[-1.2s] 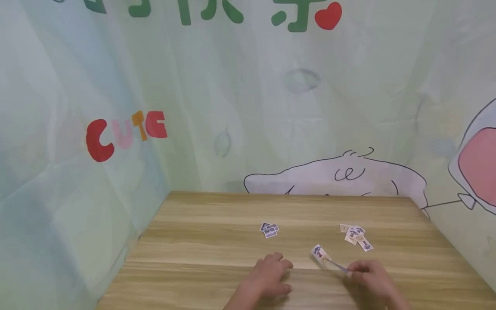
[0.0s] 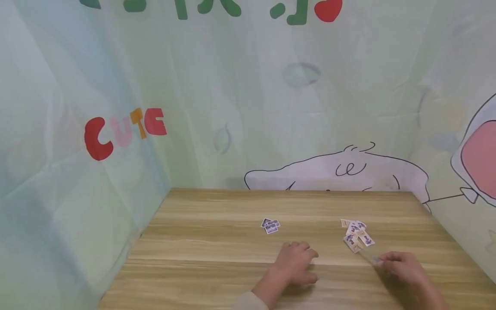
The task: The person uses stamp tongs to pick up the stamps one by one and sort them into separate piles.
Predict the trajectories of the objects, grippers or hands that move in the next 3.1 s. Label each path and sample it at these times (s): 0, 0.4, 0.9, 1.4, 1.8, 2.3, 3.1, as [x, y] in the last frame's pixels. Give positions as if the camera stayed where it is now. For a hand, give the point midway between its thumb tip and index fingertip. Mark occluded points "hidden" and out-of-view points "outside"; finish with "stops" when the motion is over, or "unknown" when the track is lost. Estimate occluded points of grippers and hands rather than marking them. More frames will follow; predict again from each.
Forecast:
metal stamp tongs: [370, 257] [376, 254] [376, 251] [381, 257] [378, 260] [371, 266] hidden
left hand: [307, 263] [313, 260] [316, 260] [307, 264] [297, 265] [280, 261] unknown
right hand: [369, 261] [373, 257] [374, 256] [376, 266] [373, 269] [365, 274] unknown

